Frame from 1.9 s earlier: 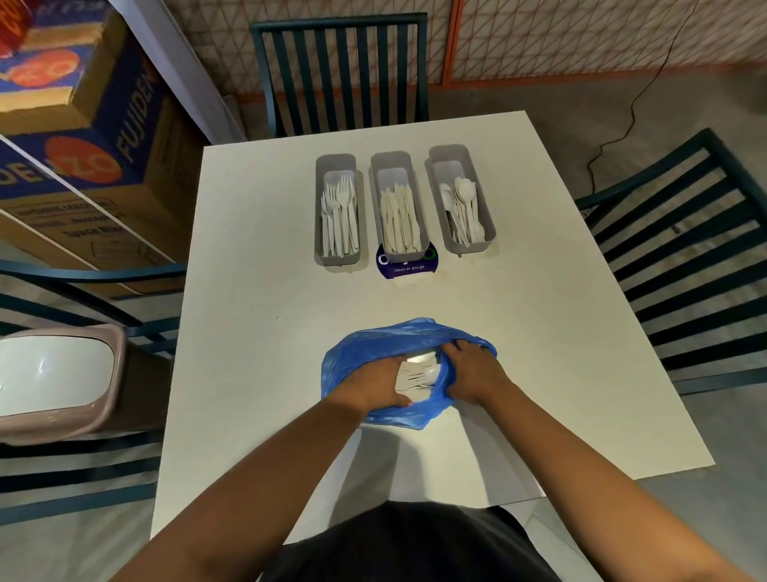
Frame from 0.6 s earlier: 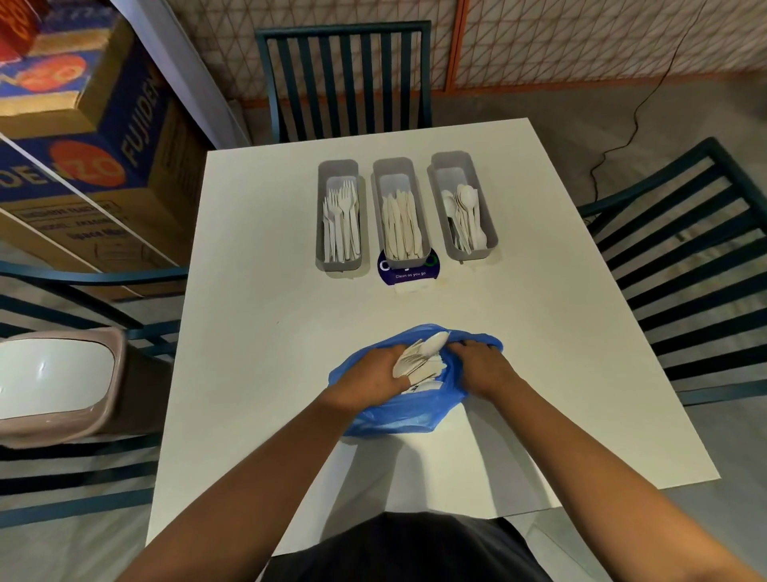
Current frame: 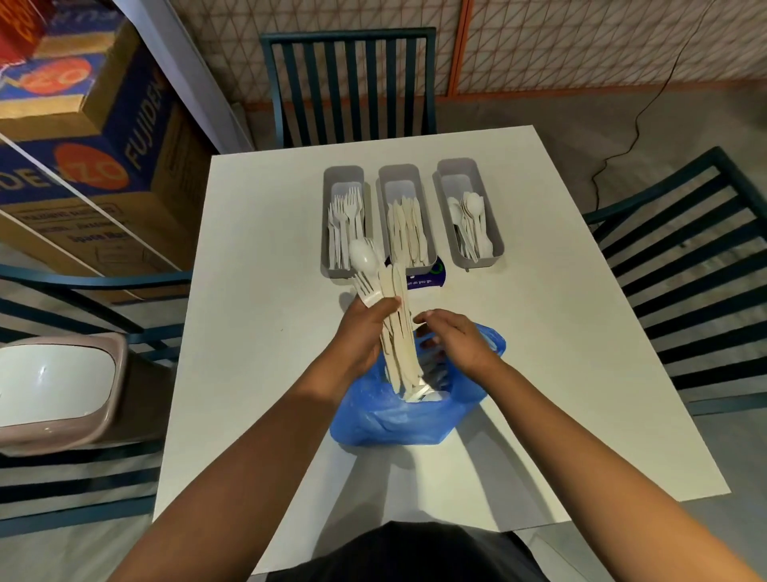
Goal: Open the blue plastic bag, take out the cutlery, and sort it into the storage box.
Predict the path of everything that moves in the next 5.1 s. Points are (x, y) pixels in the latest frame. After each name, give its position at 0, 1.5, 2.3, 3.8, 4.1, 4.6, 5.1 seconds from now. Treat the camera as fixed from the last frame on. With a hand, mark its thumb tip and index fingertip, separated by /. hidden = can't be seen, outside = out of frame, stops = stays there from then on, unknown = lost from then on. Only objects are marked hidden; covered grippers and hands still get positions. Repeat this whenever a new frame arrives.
bunch of white plastic cutlery: (388, 318) (378, 297) (354, 270) stops
white plastic knife: hidden (390, 264) (413, 219) hidden hidden hidden hidden
white plastic knife: hidden hidden hidden hidden (370, 266) (403, 221) hidden
white plastic spoon: (369, 271) hidden (340, 236) stops
left hand: (397, 302)/(403, 284) (393, 283)/(393, 271) (372, 256)/(363, 252) (369, 253)/(366, 252) (371, 252)/(367, 252) (365, 258)/(360, 257) (369, 252)/(365, 252)
right hand: (425, 314)/(411, 323) (404, 287)/(400, 286) (423, 234)/(430, 244) (396, 237)/(397, 241) (371, 276)/(373, 273) (406, 236)/(407, 238) (367, 282)/(371, 282)

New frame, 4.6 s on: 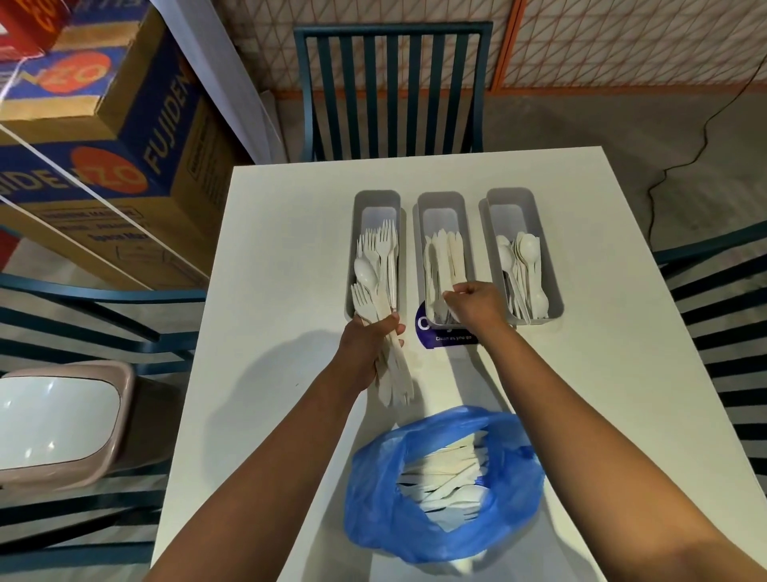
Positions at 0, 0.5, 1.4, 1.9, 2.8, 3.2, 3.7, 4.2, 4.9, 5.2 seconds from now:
bunch of white plastic cutlery: (381, 332) (383, 330) (383, 338) (386, 335) (380, 334) (377, 336) (372, 339) (373, 340) (398, 337) (398, 337)
white plastic knife: hidden (397, 340) (440, 271) hidden hidden hidden hidden hidden hidden hidden
white plastic knife: hidden hidden hidden (402, 357) (412, 368) (446, 304) hidden hidden hidden hidden
white plastic spoon: (372, 290) (376, 286) (379, 295) (378, 290) (371, 293) (372, 297) (370, 301) (373, 304) (522, 257) (526, 262)
left hand: (398, 318)/(392, 311) (404, 311)/(397, 305) (402, 329)/(401, 323) (401, 321)/(406, 320) (392, 315)/(389, 314) (392, 318)/(390, 319) (387, 323)/(384, 323) (383, 316)/(386, 319) (416, 311)/(419, 318) (418, 313)/(415, 322)
right hand: (448, 291)/(449, 291) (399, 348)/(404, 350) (447, 284)/(445, 278) (397, 347)/(406, 352) (418, 358)/(419, 358) (454, 305)/(446, 294) (404, 333)/(396, 337) (393, 344)/(390, 349) (524, 301)/(519, 312) (531, 294)/(530, 304)

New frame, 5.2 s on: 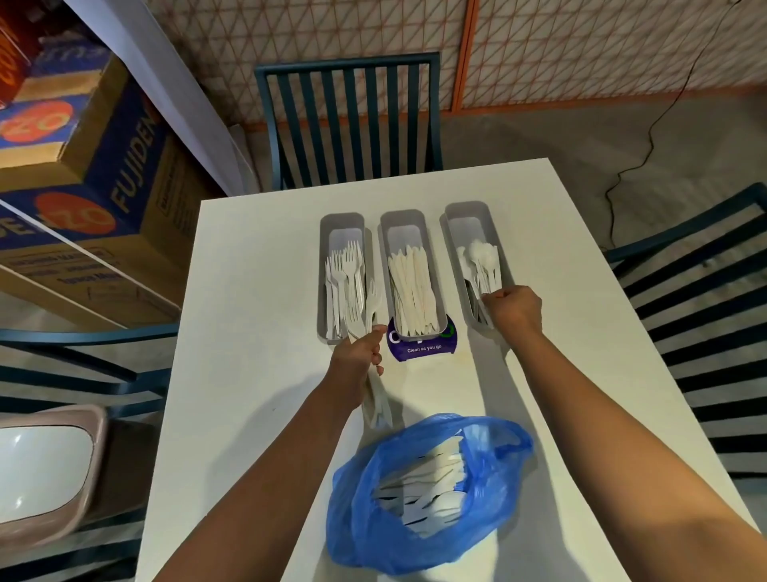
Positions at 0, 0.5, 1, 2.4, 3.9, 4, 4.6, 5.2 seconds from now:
bunch of white plastic cutlery: (368, 352) (374, 360) (357, 379) (297, 374) (331, 349) (329, 353) (306, 361) (308, 352)
white plastic fork: (373, 312) (383, 316) (404, 300) (349, 276) hidden hidden hidden hidden
white plastic fork: hidden hidden hidden (288, 345) (349, 311) (352, 310) (355, 278) hidden
left hand: (384, 326)/(384, 336) (389, 335)/(397, 336) (376, 341)/(387, 351) (306, 337)/(316, 343) (345, 331)/(343, 331) (340, 333)/(337, 333) (313, 345)/(310, 343) (315, 332)/(316, 329)
right hand: (491, 299)/(490, 309) (408, 328)/(405, 339) (401, 295)/(396, 304) (331, 290)/(342, 292) (375, 330)/(369, 338) (379, 328)/(370, 334) (340, 311)/(349, 309) (320, 330)/(332, 348)

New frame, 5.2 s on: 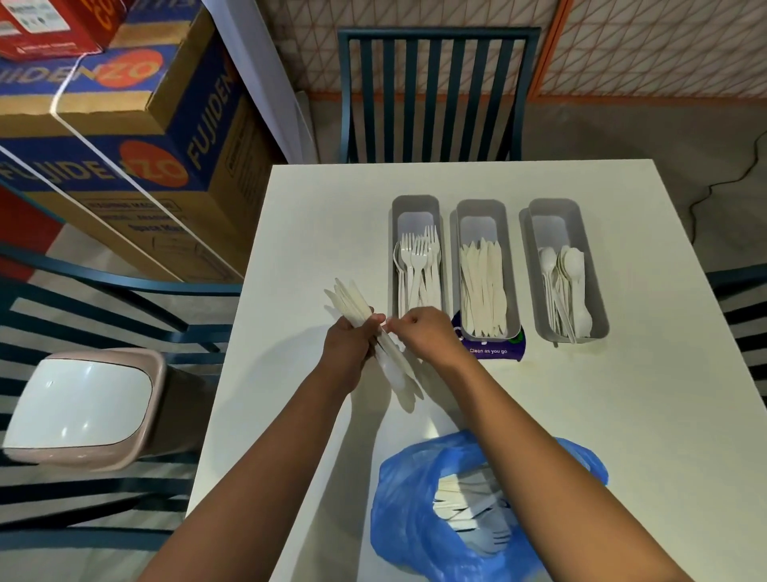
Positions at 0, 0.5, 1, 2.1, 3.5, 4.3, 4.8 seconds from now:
bunch of white plastic cutlery: (372, 336) (397, 339) (417, 339) (411, 336) (425, 334) (436, 330) (432, 340)
white plastic knife: hidden (412, 322) (496, 309) hidden hidden hidden hidden
white plastic spoon: hidden hidden (426, 363) (418, 358) (575, 294) (576, 309) (576, 309)
white plastic knife: hidden hidden hidden hidden hidden (441, 341) (456, 317)
left hand: (381, 317)/(382, 314) (409, 322)/(413, 321) (422, 325)/(429, 321) (416, 314)/(429, 315) (434, 325)/(436, 320) (443, 317)/(447, 308) (433, 329)/(442, 322)
right hand: (388, 317)/(397, 337) (425, 345)/(420, 346) (506, 325)/(499, 312) (498, 312)/(487, 319) (574, 311)/(572, 314) (444, 351)/(445, 369) (470, 357)/(455, 355)

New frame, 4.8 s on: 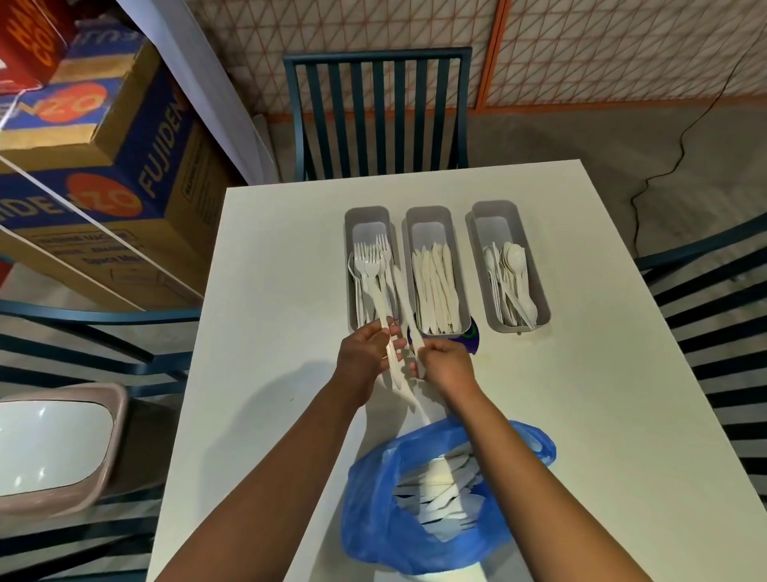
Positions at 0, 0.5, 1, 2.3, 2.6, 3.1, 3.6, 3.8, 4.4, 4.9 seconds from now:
bunch of white plastic cutlery: hidden hidden hidden hidden (442, 518) (434, 535) (447, 524) (452, 526) (463, 520) (423, 461)
white plastic knife: (409, 318) (444, 273) hidden hidden hidden hidden hidden hidden hidden hidden
left hand: (387, 332)/(396, 324) (387, 332)/(395, 328) (422, 324)/(415, 301) (447, 494)/(460, 478) (439, 570)/(436, 526) (435, 560)/(426, 491) (426, 548)/(416, 504) (435, 543)/(431, 506) (468, 556)/(474, 509) (443, 491)/(444, 484)
right hand: (425, 355)/(411, 354) (453, 296)/(455, 286) (450, 398)/(493, 352) (488, 417)/(483, 417) (470, 513)/(473, 464) (469, 548)/(474, 473) (487, 559)/(475, 469) (495, 555)/(471, 473) (494, 536)/(474, 459) (484, 522)/(467, 454)

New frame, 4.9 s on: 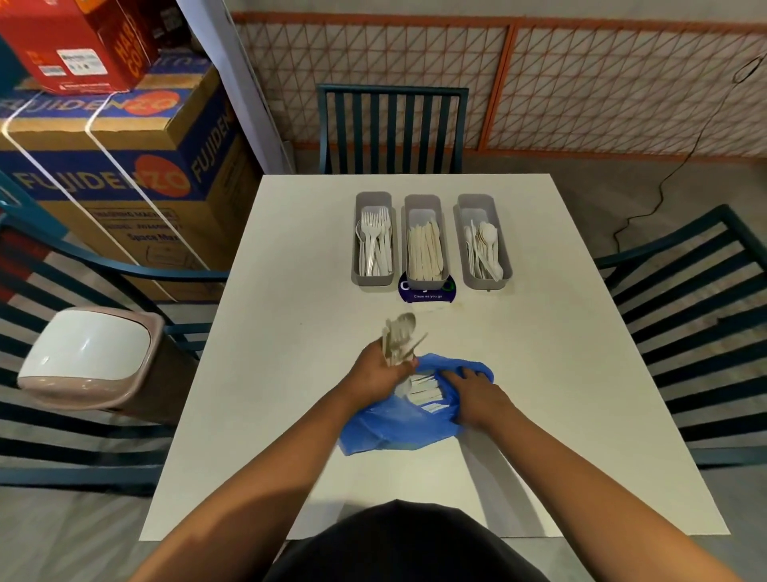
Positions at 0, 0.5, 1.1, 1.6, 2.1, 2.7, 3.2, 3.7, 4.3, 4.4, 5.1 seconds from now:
bunch of white plastic cutlery: (400, 341) (368, 324) (356, 323) (349, 312) (373, 273) (390, 287) (386, 280) (379, 283) (388, 279) (389, 278) (376, 282)
white plastic spoon: hidden (362, 300) (352, 296) (350, 296) (380, 263) (417, 249) (481, 224) stops
white plastic knife: hidden hidden hidden hidden hidden hidden hidden hidden (405, 270) (406, 271) (423, 234)
left hand: (414, 363)/(415, 359) (374, 305)/(380, 301) (372, 304)/(375, 304) (369, 300)/(372, 307) (394, 268)/(404, 277) (408, 278)/(416, 269) (399, 264)/(404, 258) (390, 264)/(391, 264) (400, 264)/(401, 258) (400, 265)/(401, 260) (387, 262)/(385, 263)
right hand: (447, 414)/(438, 367) (437, 374)/(430, 364) (374, 325)/(378, 315) (342, 336)/(364, 319) (392, 298)/(394, 285) (421, 279)/(413, 280) (487, 254)/(480, 259) (493, 253)/(497, 258) (403, 282)/(410, 283) (406, 282)/(411, 283) (431, 242)/(435, 249)

